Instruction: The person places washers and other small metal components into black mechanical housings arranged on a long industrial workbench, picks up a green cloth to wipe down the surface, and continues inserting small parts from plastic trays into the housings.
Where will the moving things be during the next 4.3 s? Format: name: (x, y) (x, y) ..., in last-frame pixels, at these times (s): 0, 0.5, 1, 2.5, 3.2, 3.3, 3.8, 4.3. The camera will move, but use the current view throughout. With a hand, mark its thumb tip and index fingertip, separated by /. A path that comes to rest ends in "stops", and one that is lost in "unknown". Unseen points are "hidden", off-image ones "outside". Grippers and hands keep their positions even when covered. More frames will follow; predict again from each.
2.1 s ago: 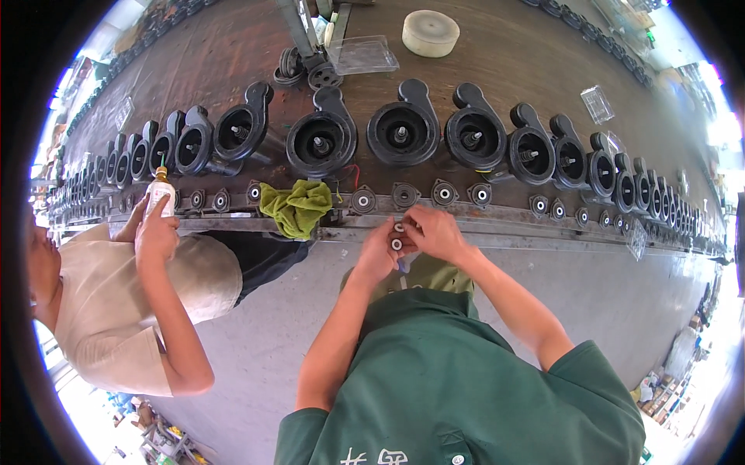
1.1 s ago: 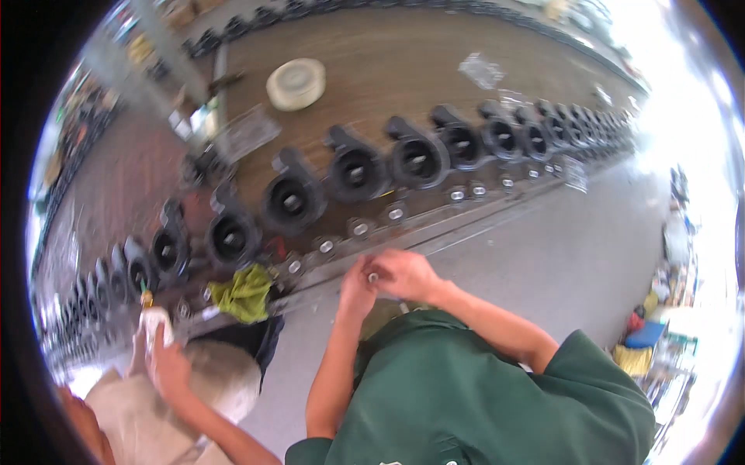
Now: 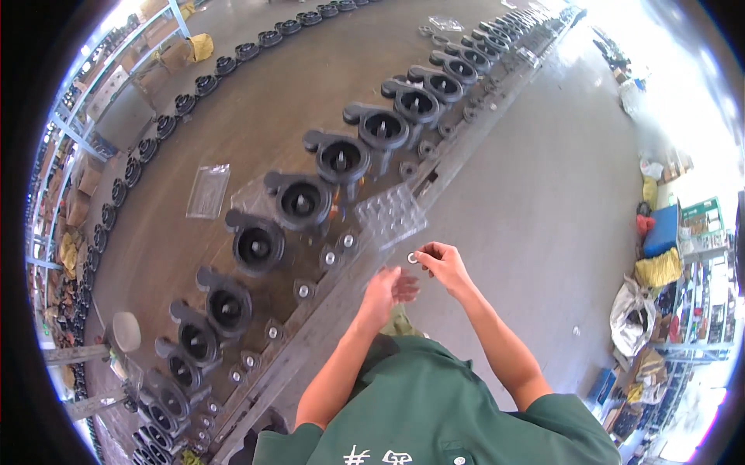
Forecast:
small white-faced seal ring: (412, 258) (407, 174) stops
clear plastic compartment tray: (391, 215) (387, 220) (362, 253) hidden hidden hidden hidden hidden
left hand: (397, 268)/(408, 274) (397, 239)/(397, 242) (369, 267)/(353, 284) (538, 86)/(537, 87) (524, 68)/(519, 65) (523, 70)/(519, 66) (521, 70)/(518, 68) (523, 61)/(519, 61)
right hand: (417, 252)/(417, 254) (406, 173)/(408, 172) (415, 175)/(414, 172) (544, 92)/(543, 92) (527, 65)/(524, 61) (527, 65)/(524, 63) (524, 67)/(521, 65) (529, 58)/(525, 54)

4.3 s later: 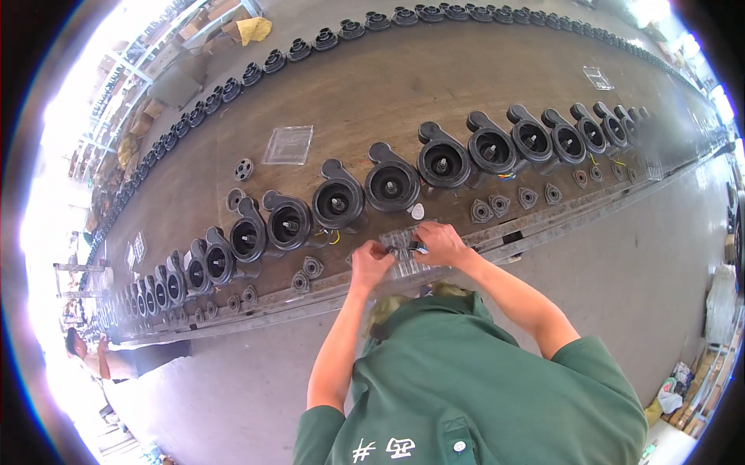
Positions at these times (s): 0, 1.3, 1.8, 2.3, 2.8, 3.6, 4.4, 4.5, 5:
clear plastic compartment tray: (410, 250) (429, 249) (317, 128) (271, 146) stops
handful of black and white seal rings: (399, 251) (358, 306) (301, 342) (234, 384) (198, 362) (179, 339) (185, 335) stops
small white-faced seal ring: hidden hidden hidden hidden hidden hidden (178, 333) (180, 327) (188, 314)
left hand: (391, 256)/(384, 252) (350, 297)/(361, 295) (289, 336)/(297, 327) (227, 376)/(232, 366) (193, 356)/(198, 353) (176, 332)/(181, 334) (182, 332)/(186, 330) stops
right hand: (417, 254)/(420, 240) (444, 243)/(450, 241) (300, 163)/(316, 170) (229, 381)/(226, 374) (201, 328)/(205, 329) (202, 316)/(205, 314) (182, 332)/(188, 333) (184, 326)/(189, 326) (193, 314)/(195, 310)

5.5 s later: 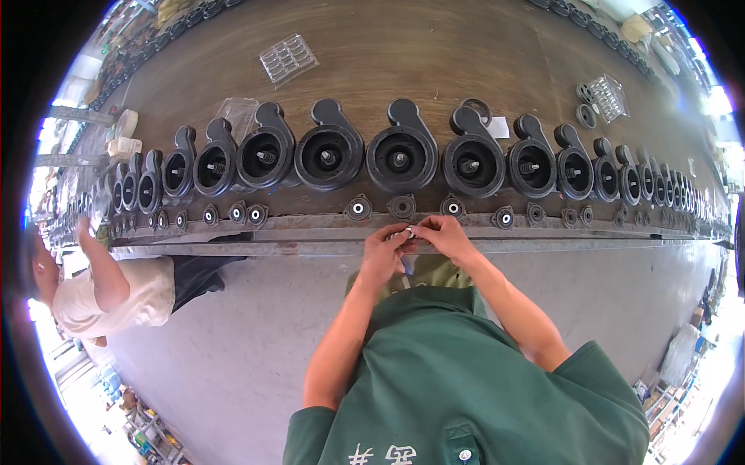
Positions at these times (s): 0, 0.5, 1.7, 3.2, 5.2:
handful of black and white seal rings: (403, 236) (393, 235) (499, 248) (545, 244) (602, 238)
small white-faced seal ring: (411, 231) (409, 204) (364, 209) stops
small white-faced seal ring: hidden hidden hidden (560, 215) (590, 215)
left hand: (404, 232)/(407, 227) (389, 235)/(389, 232) (496, 236)/(501, 236) (545, 231)/(550, 231) (600, 231)/(605, 228)
right hand: (414, 229)/(416, 231) (410, 203)/(416, 202) (533, 213)/(533, 211) (564, 213)/(564, 212) (611, 235)/(612, 225)

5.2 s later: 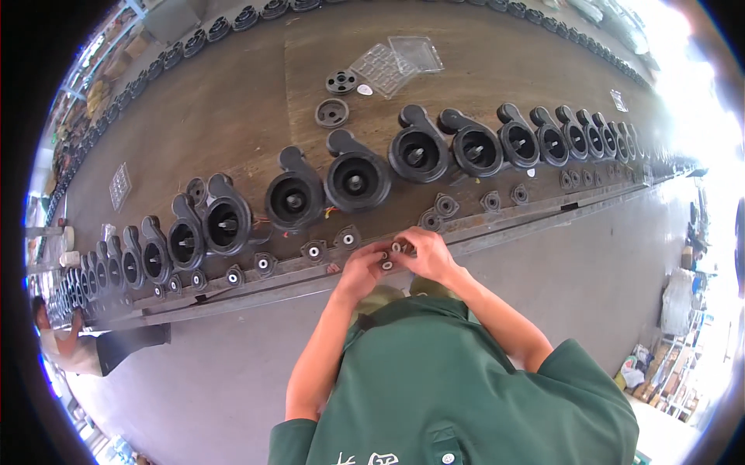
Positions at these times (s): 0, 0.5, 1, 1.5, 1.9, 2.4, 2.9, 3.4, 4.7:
handful of black and white seal rings: (387, 260) (416, 262) (424, 252) (451, 234) (453, 233) (452, 235) (456, 232) hidden hidden
small white-faced seal ring: (397, 246) (426, 222) stops
left hand: (377, 252)/(392, 245) (413, 261)/(414, 246) (416, 247)/(421, 237) (449, 231)/(455, 224) (453, 228)/(459, 225) (451, 227)/(459, 227) (446, 219)/(458, 222) (431, 233)/(437, 224) (497, 209)/(502, 214)
right hand: (396, 253)/(396, 239) (429, 226)/(428, 217) (435, 236)/(435, 225) (488, 210)/(489, 205) (489, 212)/(493, 208) (487, 210)/(491, 203) (465, 237)/(461, 224) (446, 207)/(446, 203) (519, 197)/(518, 196)

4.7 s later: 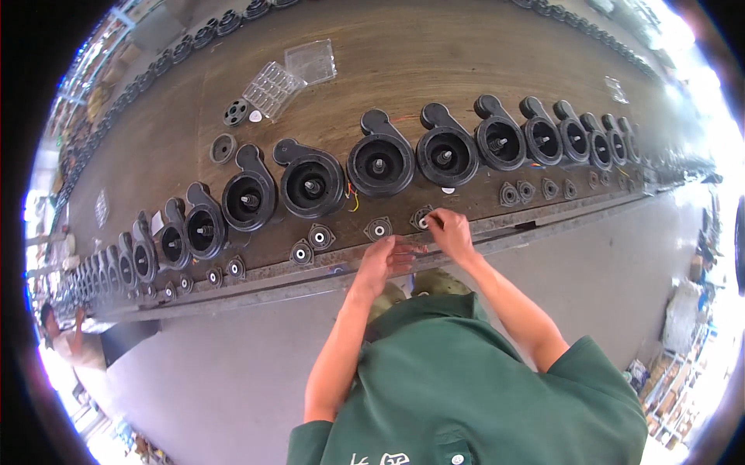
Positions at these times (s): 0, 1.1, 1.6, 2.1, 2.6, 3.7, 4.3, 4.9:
left hand: (389, 237)/(404, 241) (487, 254)/(491, 258) (590, 259)/(587, 264) (625, 216)/(623, 217) (635, 183)/(636, 175) (636, 175)/(634, 169) (643, 176)/(640, 174) (640, 171)/(643, 180)
right hand: (428, 219)/(429, 218) (535, 267)/(535, 268) (592, 276)/(591, 275) (619, 260)/(617, 260) (645, 192)/(646, 187) (639, 178)/(640, 173) (643, 174)/(642, 176) (649, 185)/(649, 181)

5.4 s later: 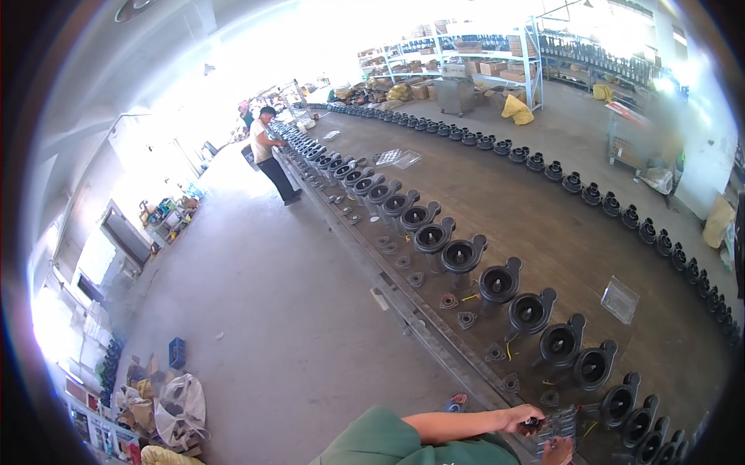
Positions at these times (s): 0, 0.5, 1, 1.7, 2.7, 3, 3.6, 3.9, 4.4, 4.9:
clear plastic compartment tray: (558, 430) (547, 441) (612, 299) stops
handful of black and white seal rings: (532, 423) (491, 407) (467, 386) (417, 347) (436, 320) (425, 313) (420, 301) (418, 304) (411, 302) (405, 296)
left hand: (542, 417)/(543, 423) (495, 401)/(507, 400) (470, 375)/(490, 376) (425, 341)/(432, 346) (442, 318)/(450, 326) (430, 311)/(440, 319) (425, 300)/(436, 309) (424, 303)/(435, 310) (417, 299)/(428, 307) (410, 292)/(425, 299)
right hand: (555, 442)/(569, 438) (561, 455)/(565, 454) (508, 383)/(516, 369) (426, 350)/(431, 342) (459, 326)/(465, 325) (465, 327)/(470, 325) (422, 307)/(431, 303) (440, 307)/(444, 308) (453, 309)/(458, 310) (442, 303)/(448, 301)

